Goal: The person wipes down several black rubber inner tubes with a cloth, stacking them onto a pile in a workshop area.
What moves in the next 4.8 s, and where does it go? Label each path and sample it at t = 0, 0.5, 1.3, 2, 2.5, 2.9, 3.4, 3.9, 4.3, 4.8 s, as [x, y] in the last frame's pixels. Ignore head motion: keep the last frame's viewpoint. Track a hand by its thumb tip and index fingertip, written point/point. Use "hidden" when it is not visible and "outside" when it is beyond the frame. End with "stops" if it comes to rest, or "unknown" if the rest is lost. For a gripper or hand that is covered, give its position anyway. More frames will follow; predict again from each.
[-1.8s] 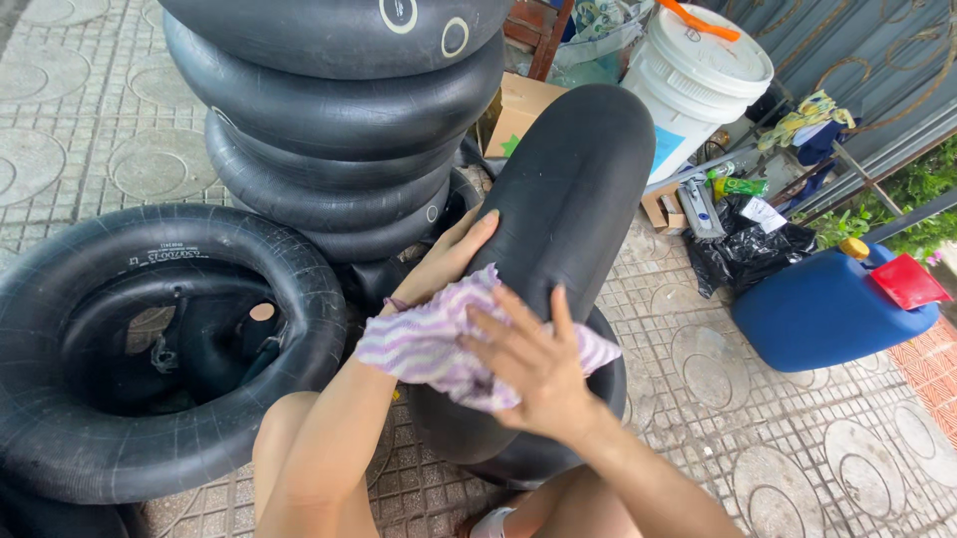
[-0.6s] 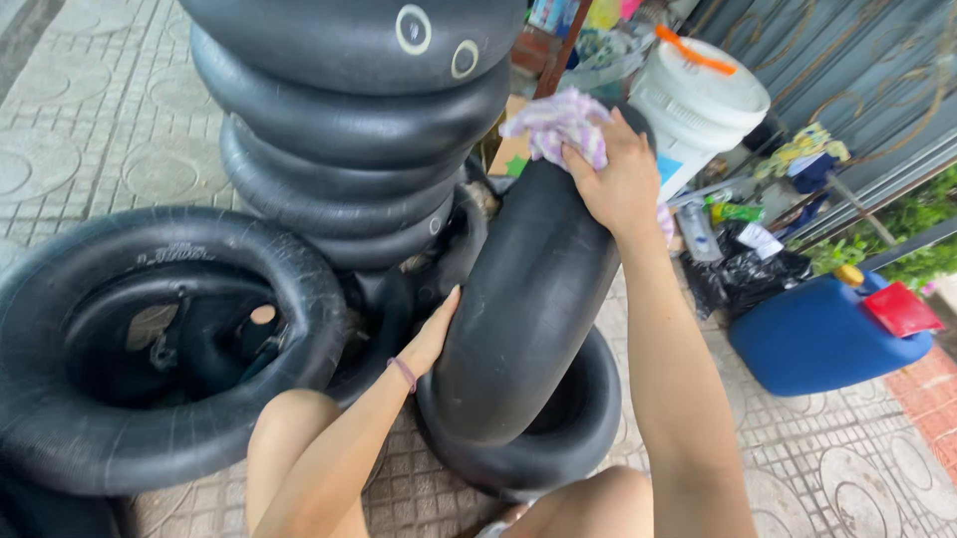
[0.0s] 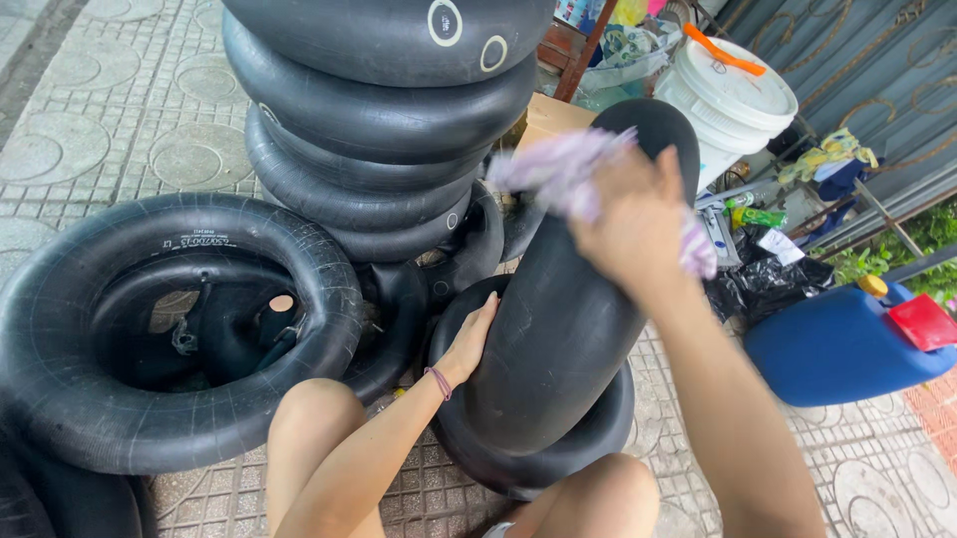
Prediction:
purple and white striped cloth: [576, 172] [599, 187] [560, 139] [616, 153] [475, 407] [577, 201] [569, 429] [538, 341] [696, 119] [704, 165]
black rubber inner tube: [576, 284] [594, 275] [572, 256] [561, 238] [557, 237] [559, 248] [588, 245] [624, 270] [618, 285] [583, 285]
left hand: [491, 298]/[516, 311] [519, 328]/[525, 286] [512, 347]/[490, 274] [498, 342]/[488, 277] [486, 315]/[470, 257] [483, 246]/[505, 240] [527, 239]/[538, 226] [537, 320]/[534, 293] [526, 361]/[535, 298] [578, 185]/[557, 176]
right hand: [573, 204]/[592, 164] [590, 217]/[612, 182] [547, 167]/[567, 142] [622, 207]/[647, 156] [505, 450]/[490, 412] [593, 258]/[610, 202] [530, 440]/[511, 410] [568, 378]/[535, 333] [734, 151]/[738, 123] [694, 214]/[705, 194]

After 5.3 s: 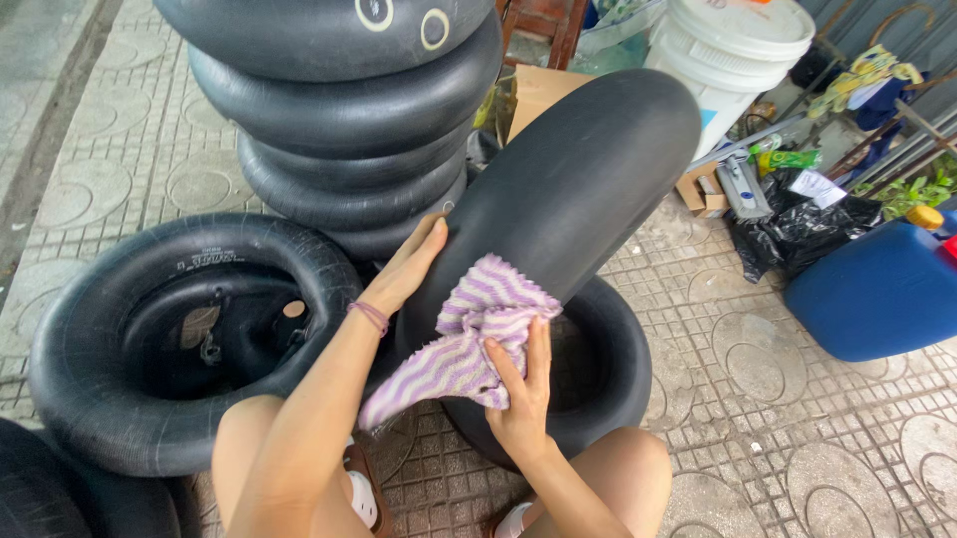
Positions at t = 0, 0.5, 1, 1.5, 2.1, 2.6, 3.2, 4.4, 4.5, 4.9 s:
purple and white striped cloth: [471, 336] [623, 123] [474, 266] [437, 310] [790, 208] [677, 262] [508, 340] [700, 140] [598, 194] [692, 127]
black rubber inner tube: [550, 217] [530, 271] [573, 241] [574, 247] [588, 272] [587, 231] [580, 257] [585, 285] [584, 290] [592, 283]
left hand: [438, 220]/[454, 209] [454, 266]/[459, 238] [460, 280]/[466, 253] [462, 310]/[463, 280] [493, 266]/[502, 253] [555, 196]/[526, 151] [514, 194]/[496, 172] [527, 261]/[524, 231] [514, 257]/[497, 228] [556, 263]/[516, 220]
right hand: [489, 374]/[485, 336] [632, 150]/[688, 108] [510, 281]/[497, 237] [460, 329]/[452, 289] [754, 200]/[721, 180] [667, 260]/[628, 227] [482, 352]/[505, 330] [654, 145]/[698, 167] [562, 221]/[587, 215] [707, 141]/[732, 156]

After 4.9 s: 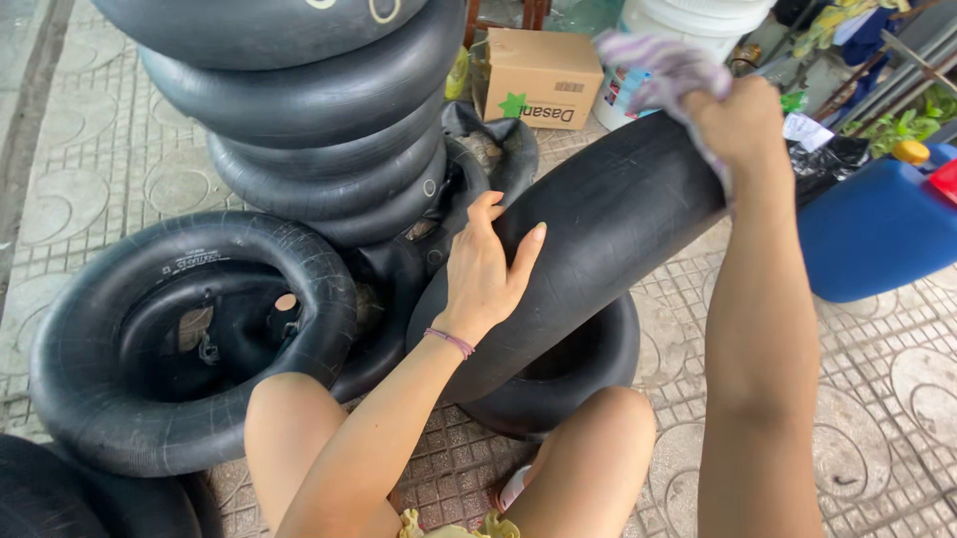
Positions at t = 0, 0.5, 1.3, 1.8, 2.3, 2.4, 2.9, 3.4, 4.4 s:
purple and white striped cloth: [670, 78] [493, 183] [704, 176] [595, 282] [583, 146] [470, 222] [690, 64] [429, 297] [415, 318]
black rubber inner tube: [576, 247] [558, 233] [625, 169] [592, 243] [574, 252] [592, 240] [555, 245] [602, 245] [583, 234]
left hand: [538, 230]/[494, 191] [469, 220]/[462, 183] [382, 274]/[389, 216] [431, 182]/[448, 175] [456, 199]/[461, 184] [462, 214]/[454, 192] [480, 265]/[452, 214] [481, 314]/[469, 266] [444, 287]/[423, 249]
right hand: [686, 91]/[715, 104] [486, 204]/[500, 153] [670, 159]/[637, 131] [576, 283]/[576, 270] [554, 187]/[575, 145] [452, 271]/[462, 221] [691, 88]/[707, 91] [423, 293]/[430, 267] [435, 333]/[426, 282]

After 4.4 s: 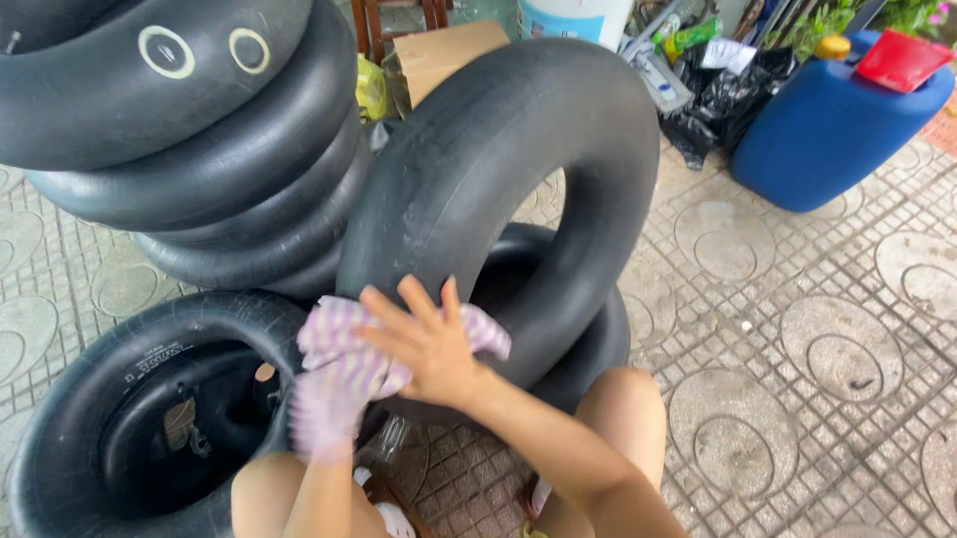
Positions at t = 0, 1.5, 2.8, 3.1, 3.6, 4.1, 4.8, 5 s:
purple and white striped cloth: [359, 356] [537, 132] [528, 238] [503, 328] [583, 318] [638, 94] [700, 108] [591, 93]
black rubber inner tube: [508, 224] [452, 270] [466, 243] [471, 242] [533, 276] [520, 265] [527, 250] [496, 260]
left hand: [386, 316]/[358, 284] [366, 285]/[314, 220] [414, 394]/[347, 334] [355, 290]/[324, 235] [487, 353]/[465, 228] [509, 313]/[397, 195] [488, 298]/[385, 191] [446, 297]/[388, 190]
right hand: [386, 365]/[358, 318] [522, 171]/[528, 155] [482, 277]/[473, 277] [485, 361]/[491, 329] [553, 348]/[583, 296] [619, 122]/[621, 123] [706, 98]/[692, 102] [583, 119]/[590, 101]

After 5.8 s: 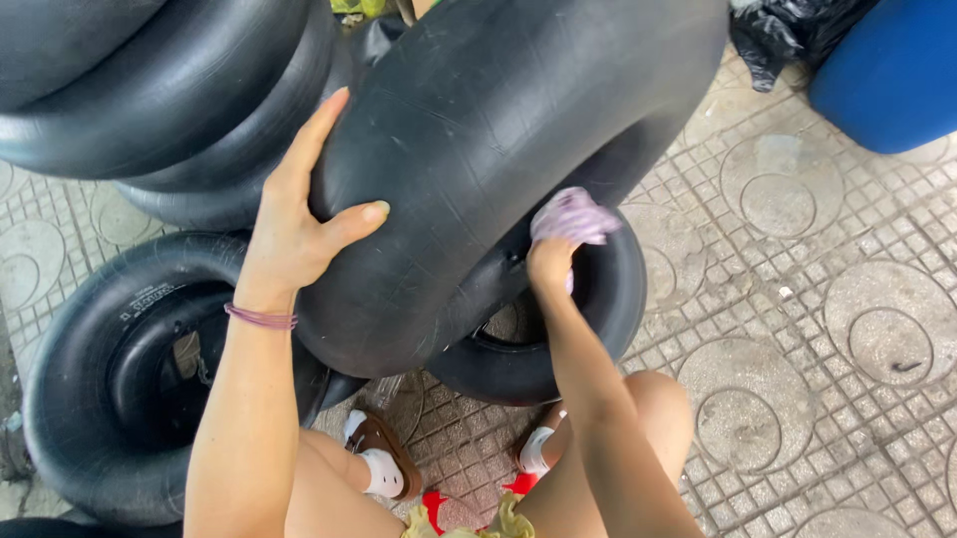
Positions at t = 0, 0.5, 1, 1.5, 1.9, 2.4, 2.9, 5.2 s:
purple and white striped cloth: [571, 221] [588, 213] [557, 239] [460, 366] [459, 375] [742, 375] [582, 325] outside
black rubber inner tube: [516, 164] [503, 158] [486, 162] [492, 200] [516, 228] [535, 247] [433, 272] [433, 272]
black rubber inner tube with white circle marks: [60, 37] hidden hidden hidden hidden hidden hidden outside
left hand: [387, 212]/[340, 94] [373, 205]/[326, 95] [392, 206]/[337, 106] [381, 185]/[355, 115] [422, 262]/[342, 143] [372, 346]/[406, 318] [466, 382]/[480, 379] unknown
right hand: [559, 212]/[575, 201] [550, 219]/[538, 200] [500, 205]/[498, 181] [474, 355]/[453, 349] [513, 346]/[475, 321] [711, 367]/[708, 364] [572, 338]/[589, 328] outside

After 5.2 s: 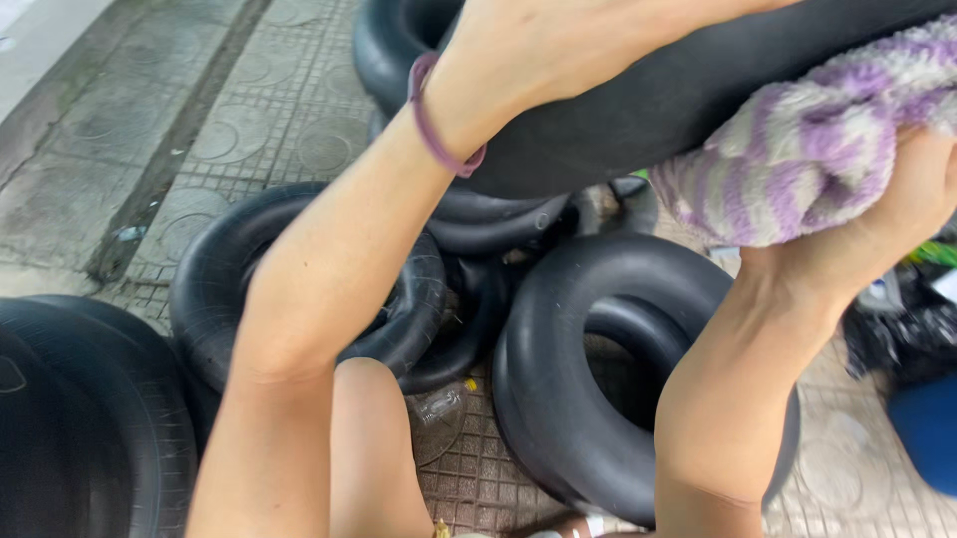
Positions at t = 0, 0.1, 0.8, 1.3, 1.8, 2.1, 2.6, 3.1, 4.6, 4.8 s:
purple and white striped cloth: [800, 149] [852, 219] [565, 391] [609, 294] [676, 258] [586, 252] [764, 318] [821, 389] [774, 486] [740, 459]
black rubber inner tube with white circle marks: [703, 82] [728, 145] [668, 420] [668, 410] [662, 387] [662, 385] [654, 389] [656, 376] [661, 390] [661, 390]
right hand: [895, 118]/[865, 91] [954, 179]/outside [561, 396]/[571, 388] [595, 301]/[611, 274] [649, 253]/[653, 248] [559, 266]/[572, 263] [710, 290]/[739, 272] [816, 378]/[840, 376] [880, 518]/[813, 439] [806, 471]/[753, 403]

